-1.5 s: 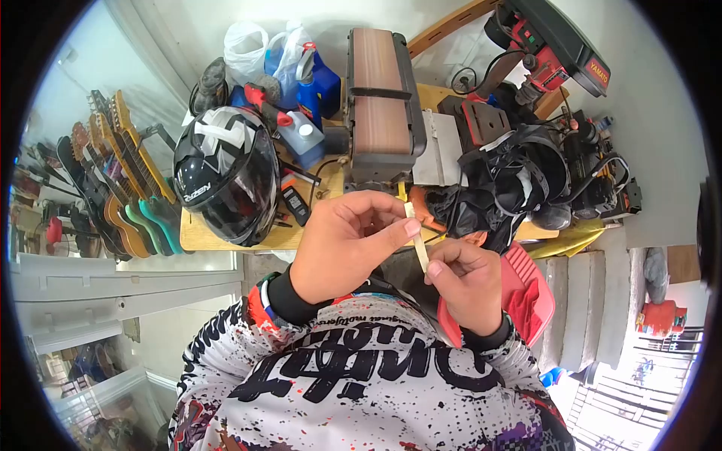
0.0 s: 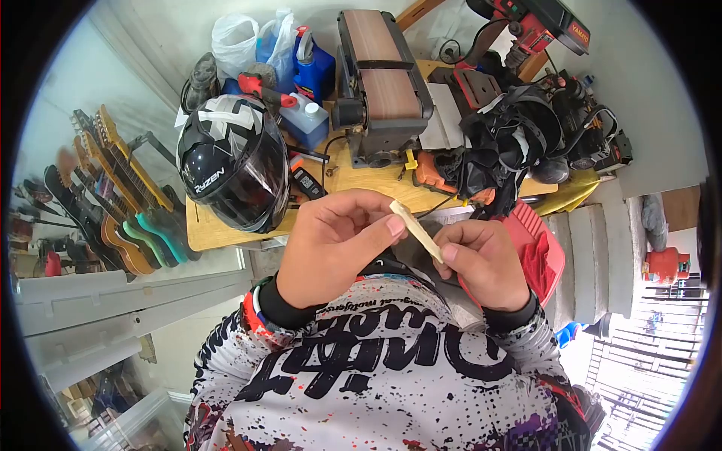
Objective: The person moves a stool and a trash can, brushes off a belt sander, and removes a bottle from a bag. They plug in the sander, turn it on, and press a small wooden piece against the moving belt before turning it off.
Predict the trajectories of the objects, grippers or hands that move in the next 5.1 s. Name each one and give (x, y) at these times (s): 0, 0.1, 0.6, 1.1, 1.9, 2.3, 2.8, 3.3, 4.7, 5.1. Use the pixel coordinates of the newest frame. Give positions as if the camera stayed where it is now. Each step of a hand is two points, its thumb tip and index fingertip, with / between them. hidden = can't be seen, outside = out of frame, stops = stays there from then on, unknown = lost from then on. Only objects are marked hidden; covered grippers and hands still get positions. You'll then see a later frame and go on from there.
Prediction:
small pale wooden strip: (417, 231) (417, 231) (409, 216) (404, 220) (381, 228) (346, 250) (341, 243) (358, 248) (292, 236) (294, 234)
left hand: (394, 221)/(399, 204) (395, 221)/(400, 204) (399, 216)/(396, 200) (398, 223)/(395, 211) (370, 223)/(371, 221) (335, 241)/(336, 240) (326, 235)/(329, 231) (344, 239)/(344, 235) (284, 219)/(278, 221) (284, 224)/(276, 220)
right hand: (438, 246)/(433, 255) (437, 246)/(433, 251) (422, 216)/(427, 199) (413, 206)/(413, 203) (388, 225)/(391, 218) (350, 238)/(349, 239) (361, 241)/(366, 232) (367, 239)/(368, 242) (468, 104)/(464, 101) (391, 85)/(394, 88)

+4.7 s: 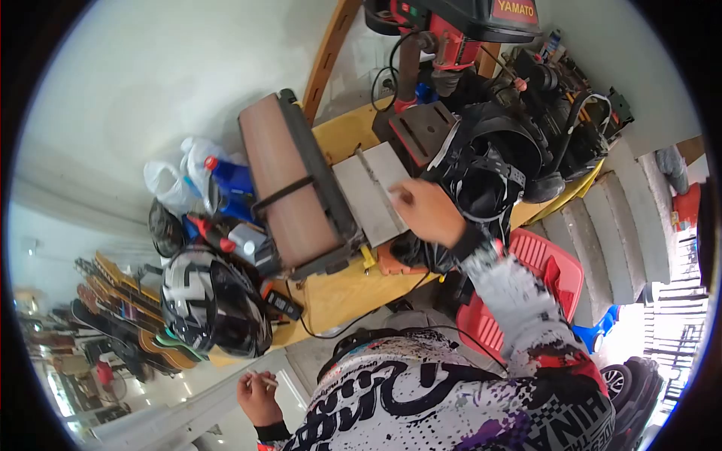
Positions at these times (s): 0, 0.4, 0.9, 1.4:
small pale wooden strip: (266, 381) (263, 387) (261, 407) outside
left hand: (255, 372)/(253, 370) (252, 384)/(247, 378) (252, 409)/(248, 406) outside
right hand: (392, 198)/(390, 190) (336, 155)/(341, 155) (359, 154)/(342, 153) (339, 96)/(334, 91)

